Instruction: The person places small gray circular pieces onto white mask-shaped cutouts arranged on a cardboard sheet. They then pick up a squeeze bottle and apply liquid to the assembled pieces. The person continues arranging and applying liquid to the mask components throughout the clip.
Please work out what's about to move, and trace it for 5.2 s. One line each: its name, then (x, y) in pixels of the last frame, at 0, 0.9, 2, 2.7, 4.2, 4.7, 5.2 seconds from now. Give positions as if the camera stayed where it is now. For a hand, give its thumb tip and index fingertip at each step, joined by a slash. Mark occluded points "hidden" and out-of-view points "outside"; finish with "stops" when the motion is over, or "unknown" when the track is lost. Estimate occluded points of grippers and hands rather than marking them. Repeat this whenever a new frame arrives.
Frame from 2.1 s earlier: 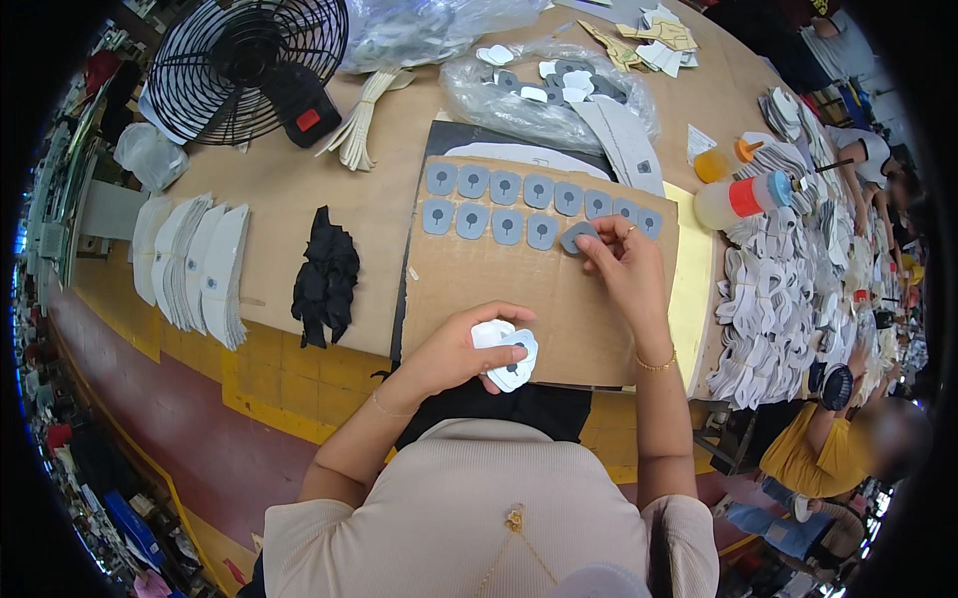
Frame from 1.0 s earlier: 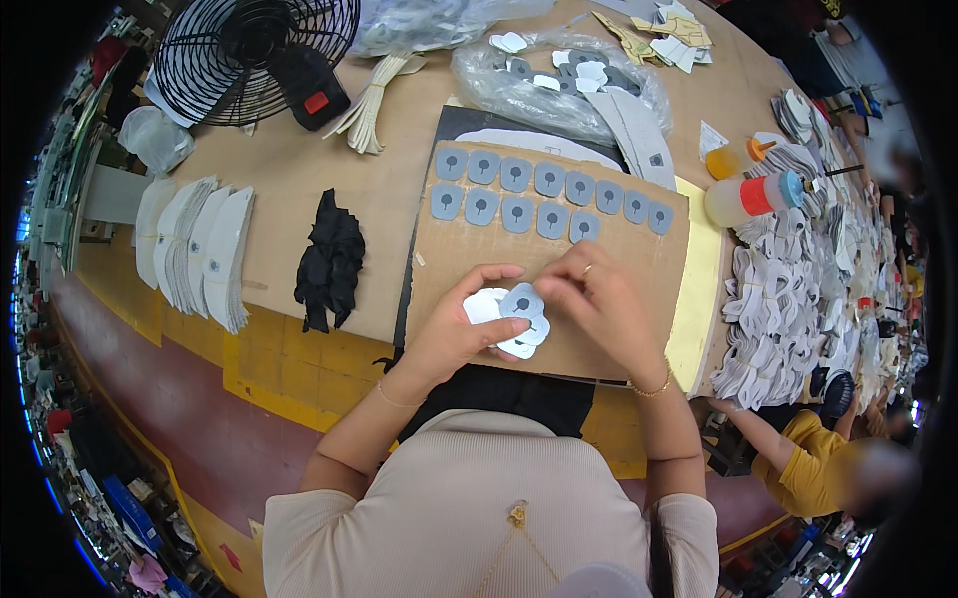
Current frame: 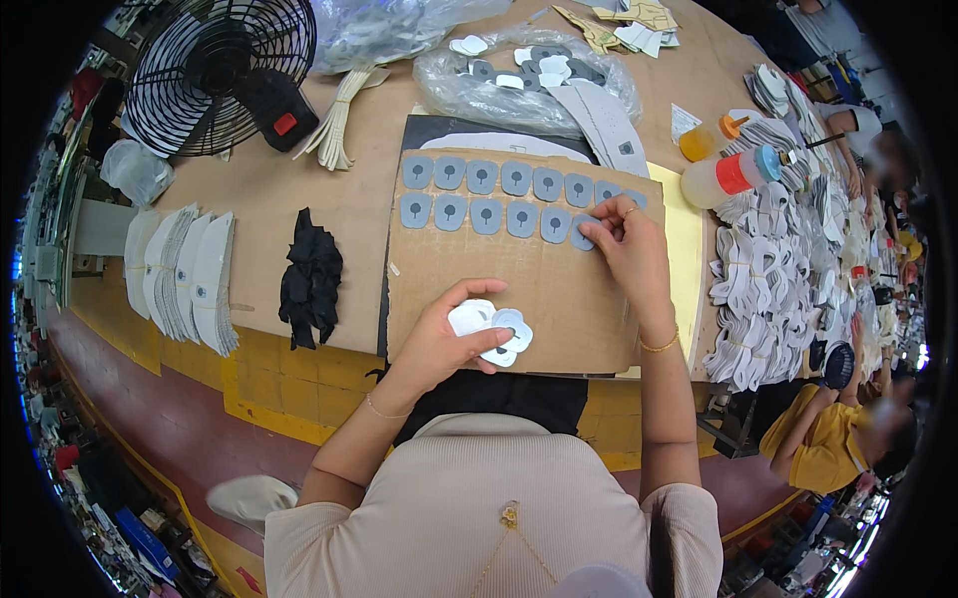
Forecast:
gray patch with tree logo: hidden (560, 285) (615, 243) stops
small stack of gray and white patches: (491, 330) (491, 322) (492, 312) (493, 312) (491, 309) (495, 307) (497, 303)
left hand: (509, 334)/(502, 288) (513, 328)/(507, 292) (514, 322)/(508, 292) (515, 316)/(511, 287) stops
right hand: (586, 227)/(598, 218) (563, 282)/(561, 270) (618, 240)/(618, 228) (608, 250)/(613, 236) (648, 244)/(649, 232) (636, 246)/(641, 237) (621, 234)/(644, 223)

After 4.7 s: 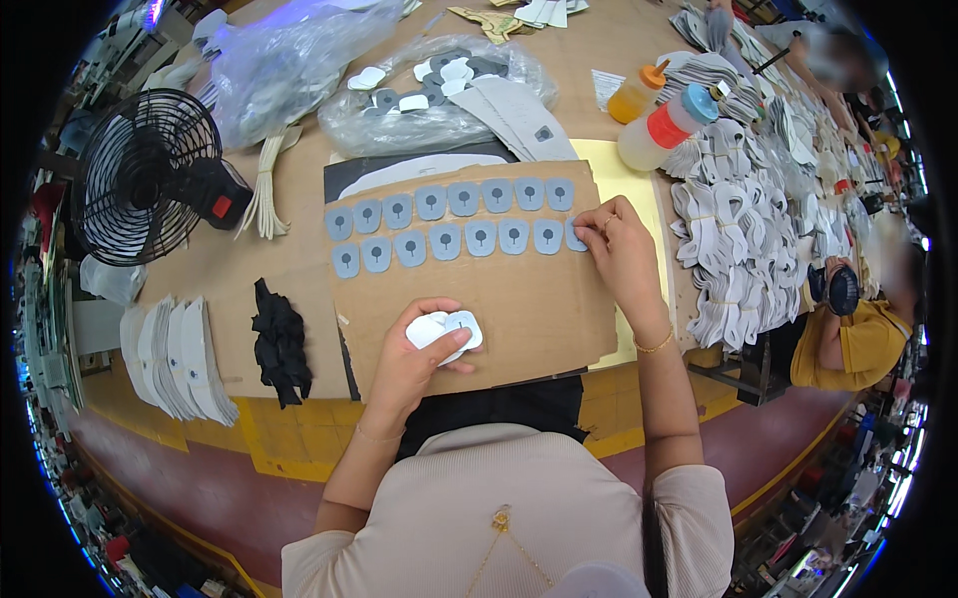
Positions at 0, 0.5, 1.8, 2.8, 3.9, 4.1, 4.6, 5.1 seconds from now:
gray patch with tree logo: hidden hidden hidden (379, 326) (385, 291) stops
gray patch with tree logo: hidden hidden hidden hidden (404, 342) (433, 296) (427, 286) (421, 287)
small stack of gray and white patches: (445, 332) (446, 328) (328, 361) (348, 363) (378, 373) (384, 356) (384, 356) (398, 362)
left hand: (465, 330)/(457, 306) (466, 332)/(459, 304) (331, 355)/(323, 326) (355, 353)/(359, 330) (391, 362)/(390, 334) (380, 346)/(387, 321) (388, 352)/(389, 326) (408, 356)/(405, 338)
right hand: (580, 231)/(584, 220) (558, 225)/(579, 207) (371, 283)/(369, 275) (398, 323)/(398, 317) (421, 340)/(407, 324) (434, 289)/(438, 278) (432, 287)/(433, 272) (460, 337)/(453, 333)

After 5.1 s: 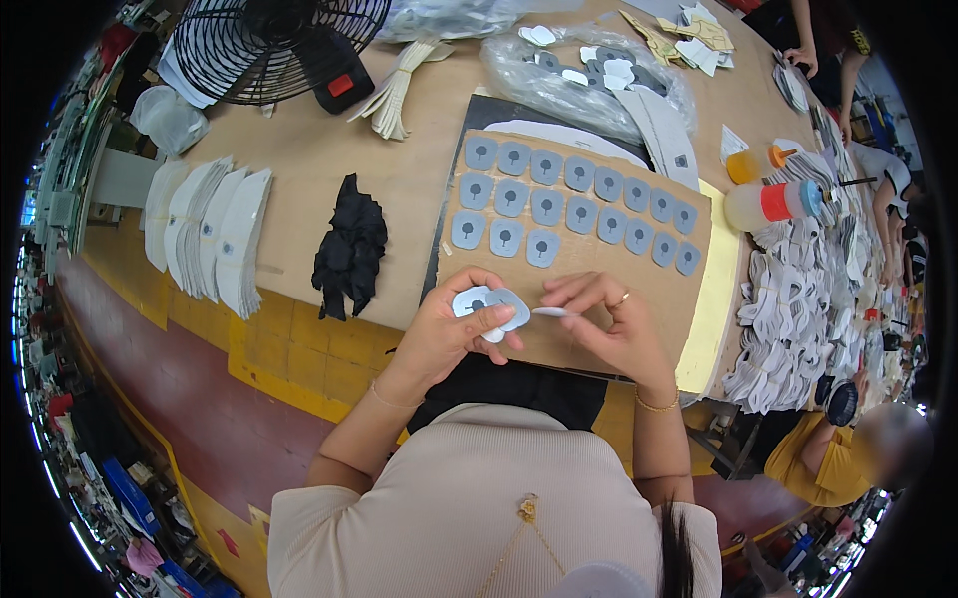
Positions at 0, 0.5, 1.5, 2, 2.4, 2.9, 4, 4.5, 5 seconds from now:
gray patch with tree logo: (549, 311) (573, 263) (574, 255) stops
gray patch with tree logo: hidden hidden (539, 317) (607, 279) (600, 264) stops
gray patch with tree logo: hidden hidden hidden hidden (538, 308) (553, 302) (630, 277) stops
gray patch with tree logo: hidden hidden hidden hidden hidden hidden (543, 334) (646, 284) (647, 282)
small stack of gray and white patches: (489, 311) (486, 306) (497, 314) (525, 310) (505, 314) (520, 315) (524, 335) (544, 324) (545, 317)
left hand: (507, 309)/(503, 290) (502, 304)/(501, 286) (532, 322)/(524, 295) (534, 306)/(545, 285) (529, 312)/(533, 292) (541, 309)/(545, 284) (554, 346)/(549, 327) (553, 325)/(561, 300) (558, 321)/(561, 296)
right hand: (565, 309)/(562, 303) (578, 262)/(583, 246) (550, 320)/(548, 307) (611, 278)/(619, 272) (604, 263)/(615, 253) (568, 311)/(575, 302) (566, 338)/(572, 332) (650, 279)/(659, 277) (648, 278)/(663, 271)

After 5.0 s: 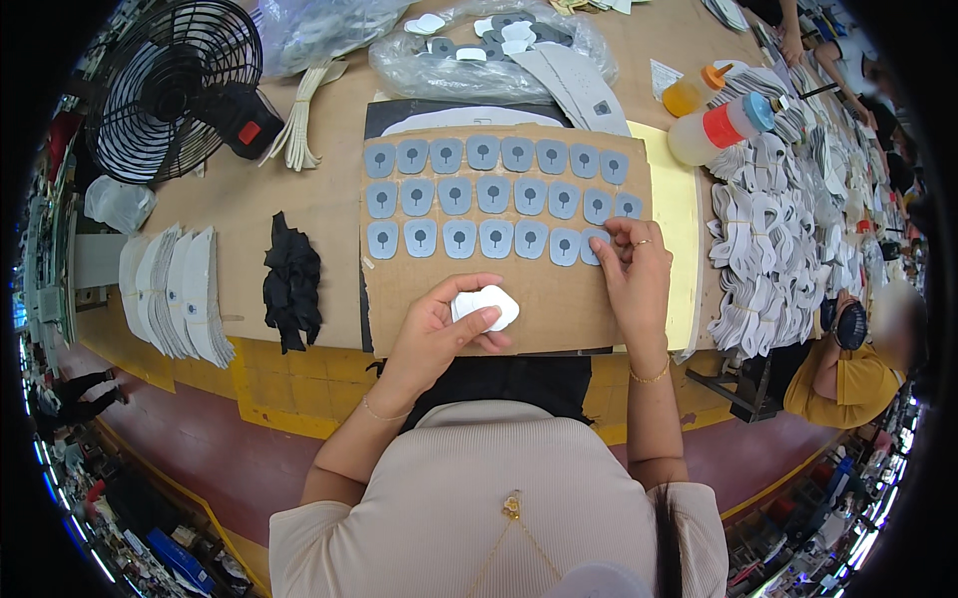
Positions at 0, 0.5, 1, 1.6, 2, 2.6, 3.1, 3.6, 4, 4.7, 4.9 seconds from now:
gray patch with tree logo: hidden hidden hidden hidden hidden (480, 337) (401, 295) (388, 279) stops
gray patch with tree logo: hidden hidden hidden hidden hidden hidden hidden hidden (409, 307) (428, 279) (419, 280)
small stack of gray and white patches: (484, 308) (487, 306) (493, 308) (487, 306) (488, 308) (445, 332) (337, 306) (353, 311) (372, 326) (368, 312) (390, 319)
left hand: (494, 310)/(498, 281) (496, 308)/(496, 285) (502, 314)/(500, 283) (491, 301)/(508, 276) (493, 303)/(504, 278) (464, 322)/(472, 312) (328, 299)/(339, 271) (353, 303)/(357, 284) (379, 309)/(384, 283) (368, 302)/(376, 281) (387, 305)/(395, 284)
right hand: (594, 241)/(609, 229) (604, 237)/(613, 238) (568, 277)/(569, 267) (623, 254)/(639, 239) (625, 258)/(629, 243) (489, 335)/(483, 322) (415, 290)/(411, 269) (406, 277)/(398, 258) (426, 310)/(415, 290) (442, 274)/(435, 263) (434, 296)/(421, 284)

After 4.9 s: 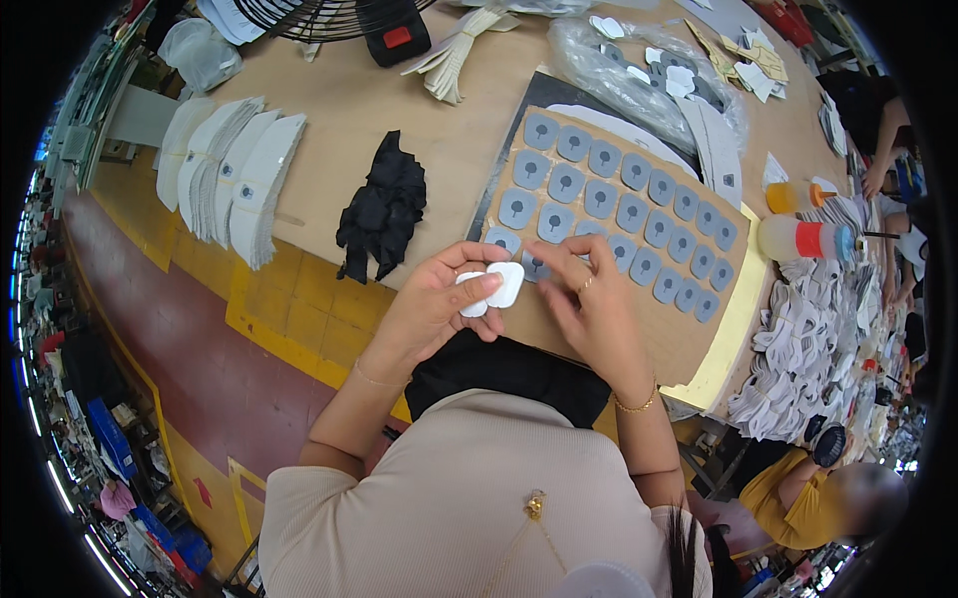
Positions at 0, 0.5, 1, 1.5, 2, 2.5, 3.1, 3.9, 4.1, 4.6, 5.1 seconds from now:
gray patch with tree logo: hidden (579, 289) (569, 274) (571, 275) (615, 293) (603, 289) stops
gray patch with tree logo: hidden (487, 290) (497, 267) (537, 262) (577, 275) stops
large handful of gray and white patches: hidden hidden hidden hidden hidden hidden (624, 34) (649, 64) (659, 73) (648, 69) (625, 35)
left hand: (496, 272)/(504, 254) (499, 285)/(493, 259) (495, 271)/(506, 266) (505, 301)/(534, 248) (524, 275)/(536, 227) (545, 303)/(572, 279) (640, 62)/(647, 49) (661, 68)/(639, 46) (673, 84)/(646, 59) (659, 84)/(649, 68) (639, 58)/(632, 50)
right hand: (543, 281)/(538, 266) (577, 294)/(583, 269) (576, 272)/(590, 266) (574, 284)/(585, 269) (617, 293)/(621, 286) (599, 293)/(612, 278) (594, 315)/(606, 296) (598, 316)/(603, 310) stops

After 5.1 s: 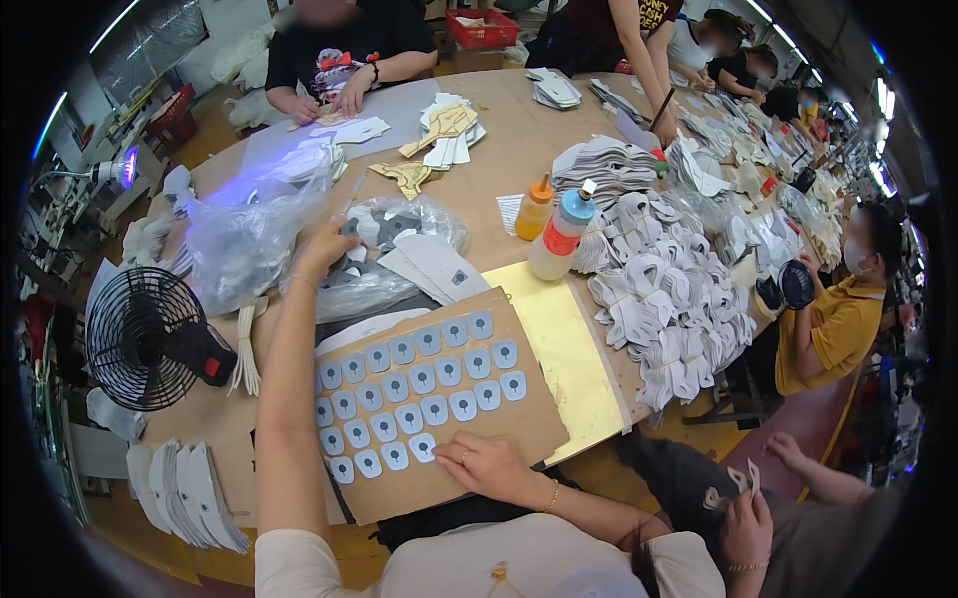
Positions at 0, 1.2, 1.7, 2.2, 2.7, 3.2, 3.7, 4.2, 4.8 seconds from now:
large handful of gray and white patches: (341, 227) (351, 213) (336, 193) (326, 173) (305, 190) (409, 456) (429, 487) (431, 486) (448, 475)
left hand: (360, 238)/(357, 232) (362, 218)/(355, 205) (347, 199)/(336, 189) (329, 169)/(321, 166) (315, 171)/(314, 196) (433, 442)/(429, 432) (443, 470)/(448, 463) (438, 471)/(440, 468) (485, 419)/(486, 415)
right hand: (444, 460)/(442, 453) (439, 458)/(443, 453) (438, 458)/(439, 451) (437, 460)/(441, 455) (483, 433)/(483, 442) (454, 427)/(461, 422) (453, 458)/(463, 456) (458, 460)/(459, 455) unknown

